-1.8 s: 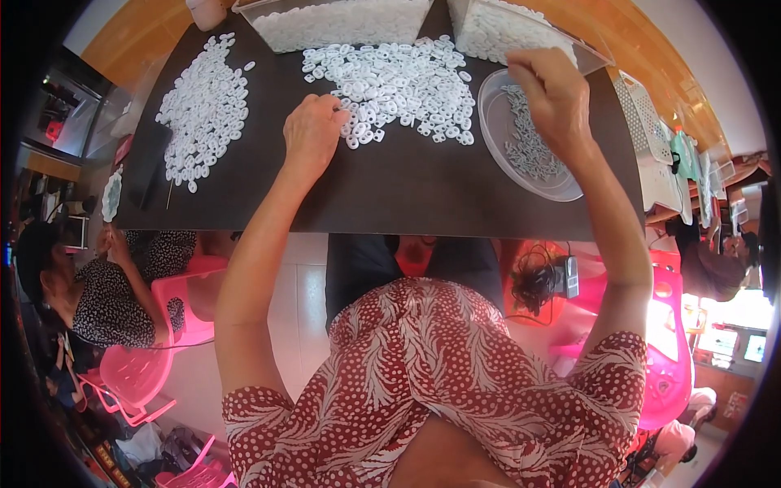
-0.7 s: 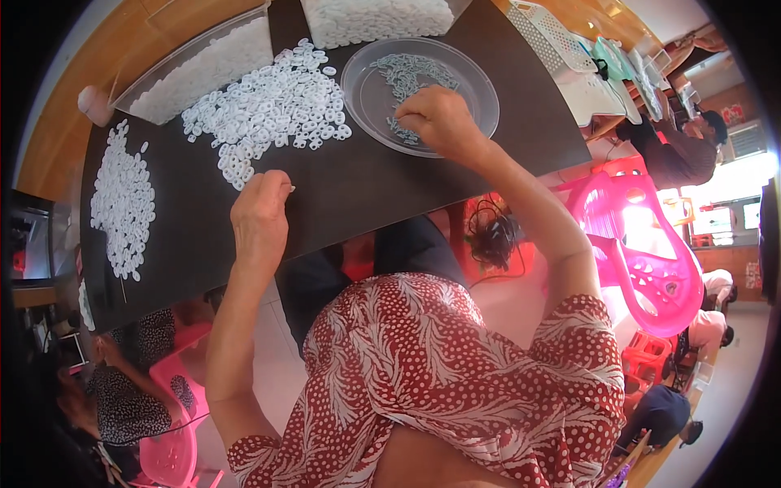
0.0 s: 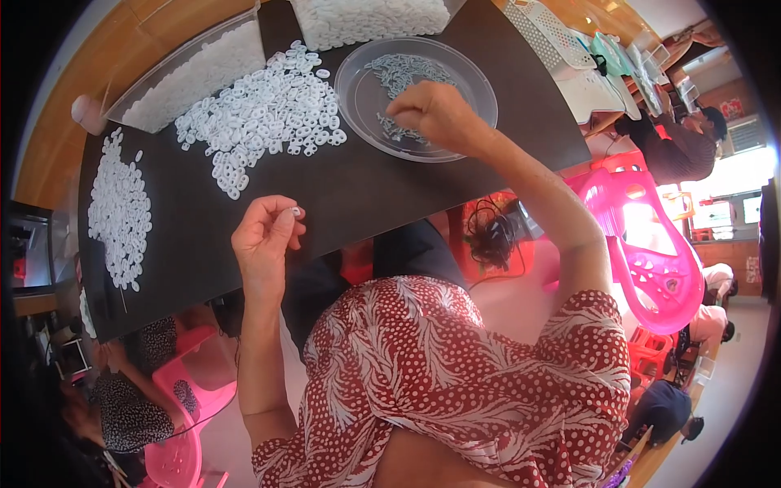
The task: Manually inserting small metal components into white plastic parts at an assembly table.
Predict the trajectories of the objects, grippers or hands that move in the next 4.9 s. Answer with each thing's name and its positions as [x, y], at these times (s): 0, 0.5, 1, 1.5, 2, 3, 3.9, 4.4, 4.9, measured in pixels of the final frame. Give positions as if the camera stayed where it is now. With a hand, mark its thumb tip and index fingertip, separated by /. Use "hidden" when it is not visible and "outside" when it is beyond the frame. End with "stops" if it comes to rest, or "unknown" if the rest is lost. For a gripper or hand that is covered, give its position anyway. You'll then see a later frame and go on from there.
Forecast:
small white plastic plunger insert: [297, 212] [307, 225] [318, 234] [331, 235] [333, 232] [333, 232] [319, 226] [301, 225] [288, 228]
left hand: [290, 208]/[294, 203] [300, 223]/[299, 213] [310, 229]/[312, 227] [323, 229]/[323, 226] [326, 228]/[326, 223] [324, 226]/[327, 219] [308, 216]/[313, 214] [297, 225]/[300, 217] [289, 228]/[291, 221]
right hand: [402, 121]/[397, 114] [414, 137]/[412, 134] [408, 138]/[409, 136] [408, 146]/[407, 144] [403, 135]/[407, 131] [384, 110]/[380, 103] [321, 213]/[310, 207] [316, 214]/[315, 210] [308, 221]/[309, 216]

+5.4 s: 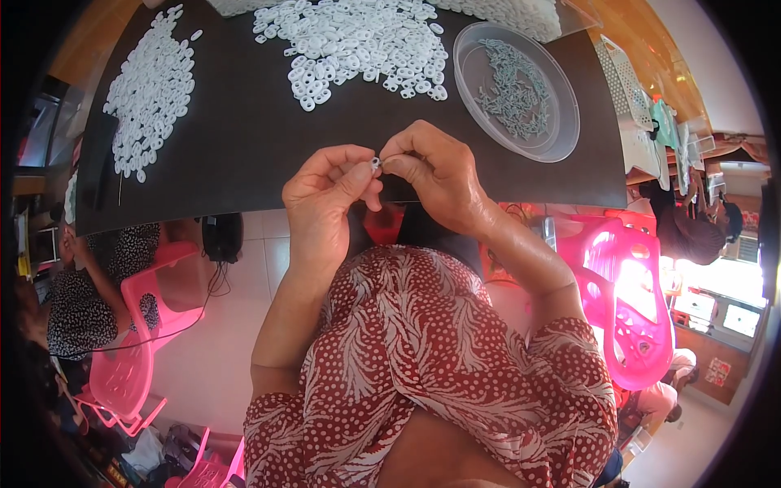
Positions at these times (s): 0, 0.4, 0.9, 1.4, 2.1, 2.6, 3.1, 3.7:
small white plastic plunger insert: [375, 162] [367, 167] [366, 169] [364, 172] [363, 173] [351, 170] [353, 172] [330, 159]
small metal spring: [381, 163] [376, 169] [375, 170] [374, 173] [372, 176] hidden hidden [340, 156]
left hand: [364, 163]/[369, 150] [367, 170]/[369, 160] [365, 172]/[366, 164] [363, 173]/[364, 165] [364, 176]/[365, 169] [351, 173]/[352, 166] [353, 177]/[354, 169] [328, 162]/[328, 151]
right hand: [392, 163]/[395, 158] [389, 168]/[392, 163] [388, 169]/[391, 164] [385, 170]/[388, 168] [386, 169]/[383, 167] [368, 173]/[368, 173] [368, 170]/[368, 169] [344, 106]/[340, 95]

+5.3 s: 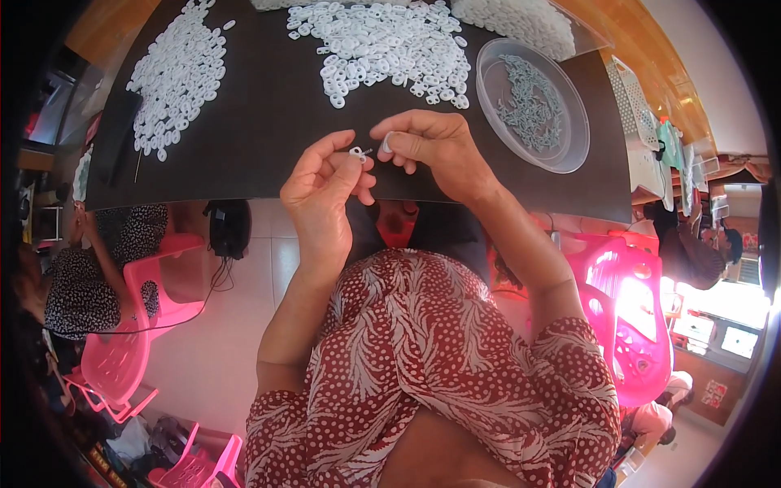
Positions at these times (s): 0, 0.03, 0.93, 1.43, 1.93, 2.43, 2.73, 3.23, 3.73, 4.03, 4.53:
small white plastic plunger insert: [358, 154] [358, 155] [363, 160] [366, 163] [367, 161] [374, 166] [376, 168] [378, 168] [382, 165] [383, 166] [372, 167]
white oval two-hole plastic shell: [387, 143] [386, 144] [382, 150] [380, 154] [374, 156] [376, 158] [377, 157] [382, 161] [384, 157] [383, 156] [372, 158]
right hand: [393, 139]/[380, 136] [393, 140]/[380, 138] [390, 149]/[384, 138] [392, 151]/[385, 143] [385, 159]/[379, 149] [388, 165]/[381, 150] [387, 175]/[383, 150] [389, 178]/[386, 151] [390, 176]/[389, 150] [390, 173]/[391, 145] [376, 176]/[382, 146]

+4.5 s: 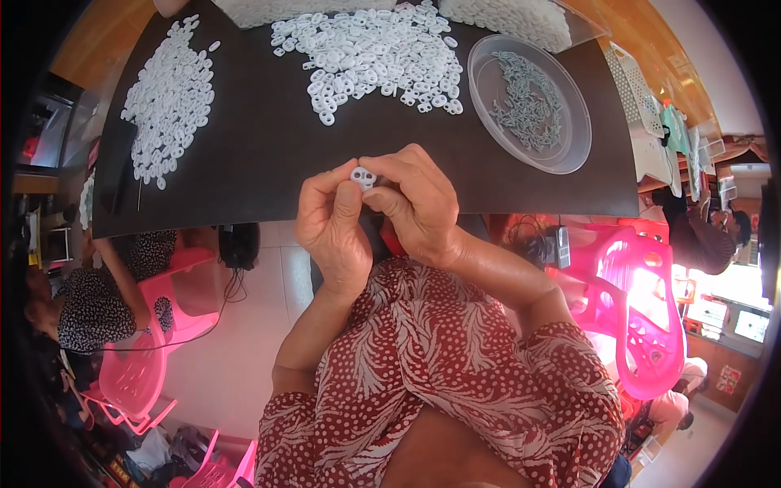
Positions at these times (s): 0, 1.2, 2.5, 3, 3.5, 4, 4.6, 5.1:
white oval two-hole plastic shell: [362, 176] [359, 190] [356, 190] hidden hidden hidden hidden hidden
left hand: [348, 185]/[350, 167] [341, 202]/[345, 185] [342, 206]/[347, 192] [317, 149]/[311, 135] [334, 124]/[325, 117] [293, 117]/[294, 106] [317, 107]/[314, 104] [325, 140]/[326, 128]
right hand: [368, 193]/[371, 164] [359, 198]/[364, 174] [358, 193]/[363, 180] outside outside [524, 97]/[524, 88] [526, 114]/[527, 110] [495, 107]/[493, 103]

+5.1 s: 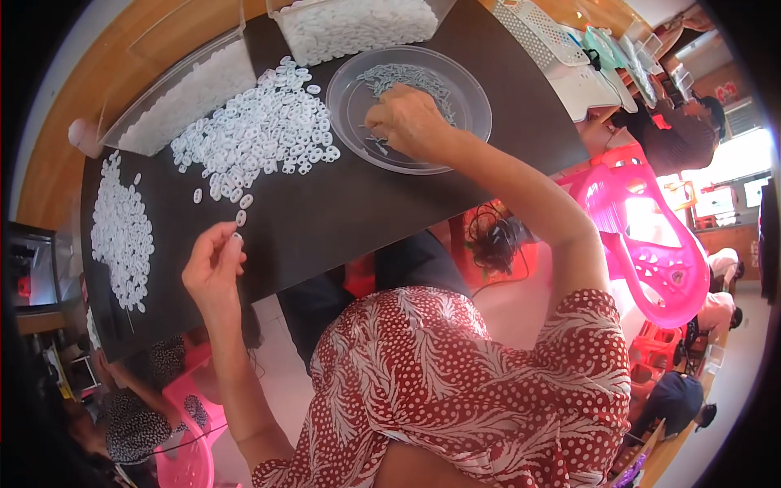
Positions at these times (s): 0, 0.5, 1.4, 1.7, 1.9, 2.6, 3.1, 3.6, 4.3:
small white plastic plunger insert: [238, 237] [294, 242] hidden hidden hidden hidden hidden hidden [287, 221]
small metal spring: hidden hidden [369, 118] [378, 114] [374, 116] [362, 123] [351, 127] [325, 156] [290, 199]
left hand: [234, 238]/[232, 227] [288, 241]/[289, 233] [355, 143]/[348, 129] [373, 128]/[370, 120] [367, 125]/[364, 118] [359, 121]/[362, 132] [345, 131]/[348, 136] [268, 178]/[266, 175] [280, 219]/[276, 205]
right hand: [378, 129]/[375, 127] [367, 153]/[369, 146] [384, 113]/[386, 116] [389, 110]/[385, 116] [382, 110]/[379, 121] [373, 119]/[375, 126] [362, 123]/[360, 129] [362, 123]/[361, 123] [301, 200]/[300, 193]

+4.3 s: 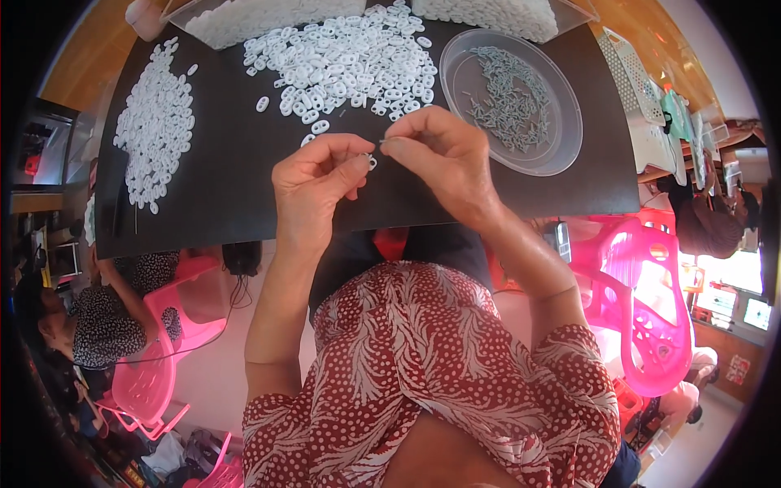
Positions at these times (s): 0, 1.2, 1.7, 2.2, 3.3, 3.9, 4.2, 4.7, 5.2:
small white plastic plunger insert: [371, 162] [352, 184] [350, 186] [354, 193] [323, 191] [292, 195] [309, 190] [322, 190] [325, 189]
small metal spring: [382, 142] [362, 179] hidden hidden [332, 185] [296, 186] [313, 182] [326, 182] hidden
white oval two-hole plastic shell: [309, 140] [309, 140] [309, 140] [309, 140] [309, 140] [310, 145] [329, 160] [331, 173] [327, 178]
left hand: [365, 158]/[363, 142] [352, 189]/[350, 171] [352, 189]/[350, 173] [349, 191]/[353, 179] [326, 193]/[324, 177] [290, 198]/[291, 180] [306, 191]/[309, 176] [319, 191]/[323, 176] [324, 190]/[322, 169]
right hand: [395, 147]/[395, 139] [374, 183]/[375, 178] unknown

